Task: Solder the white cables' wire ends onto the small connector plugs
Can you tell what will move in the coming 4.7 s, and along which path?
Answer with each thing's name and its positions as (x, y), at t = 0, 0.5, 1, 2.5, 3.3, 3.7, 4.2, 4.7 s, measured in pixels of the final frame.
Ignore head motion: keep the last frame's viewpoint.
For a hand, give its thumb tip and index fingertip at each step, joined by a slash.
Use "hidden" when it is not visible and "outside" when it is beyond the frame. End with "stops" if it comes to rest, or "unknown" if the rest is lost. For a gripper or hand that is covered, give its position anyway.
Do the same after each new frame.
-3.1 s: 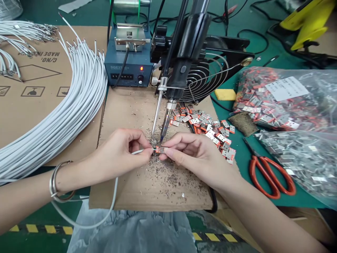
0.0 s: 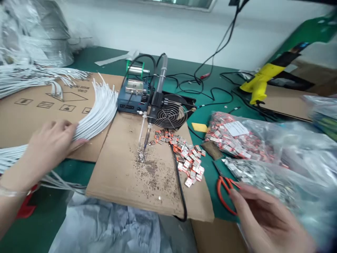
white cable: hidden (87, 111) (157, 202) (145, 204) (142, 200) (145, 200) (148, 204) (146, 214)
orange-handled scissors: (225, 186) (225, 186) (225, 186) (225, 186) (225, 186) (225, 188) (188, 214) (187, 209)
left hand: (88, 139)/(82, 127) (73, 118)/(82, 123) (158, 210)/(161, 228) (149, 208)/(142, 216) (148, 206)/(134, 211) (145, 198)/(146, 205) (150, 208)/(154, 205) (148, 217)/(142, 225)

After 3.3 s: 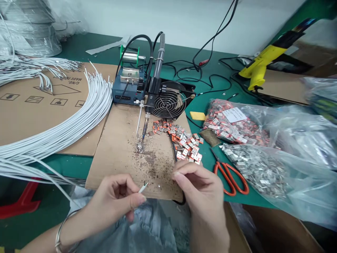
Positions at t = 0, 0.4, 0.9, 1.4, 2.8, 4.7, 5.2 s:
white cable: (142, 190) (144, 189) (147, 192) (147, 202) (141, 192) hidden hidden
orange-handled scissors: (226, 172) (222, 173) (187, 199) (187, 195) (195, 206) hidden hidden
left hand: (147, 195)/(135, 200) (144, 187)/(146, 194) (150, 197)/(154, 193) (149, 204)/(143, 212) (144, 199)/(148, 189) unknown
right hand: (180, 168)/(181, 175) (226, 173)/(233, 179) (162, 206)/(174, 201) (161, 187)/(178, 193) (191, 203)/(183, 192) unknown

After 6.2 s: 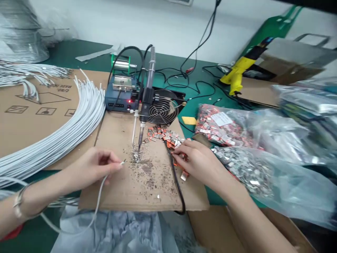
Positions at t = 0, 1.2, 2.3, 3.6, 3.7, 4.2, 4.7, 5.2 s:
white cable: (99, 197) (106, 185) (107, 183) (104, 186) stops
left hand: (125, 165)/(117, 171) (133, 158)/(136, 158) stops
right hand: (176, 153)/(174, 155) (138, 153)/(139, 153) (140, 152)/(140, 151) stops

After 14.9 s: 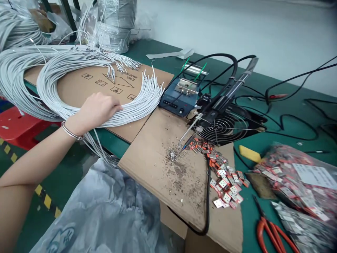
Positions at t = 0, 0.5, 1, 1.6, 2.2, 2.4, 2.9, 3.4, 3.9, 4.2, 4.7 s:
white cable: hidden (129, 48) (178, 197) (181, 209) (173, 197) (174, 198) (175, 197) (176, 198) (174, 197) (171, 195) (173, 193)

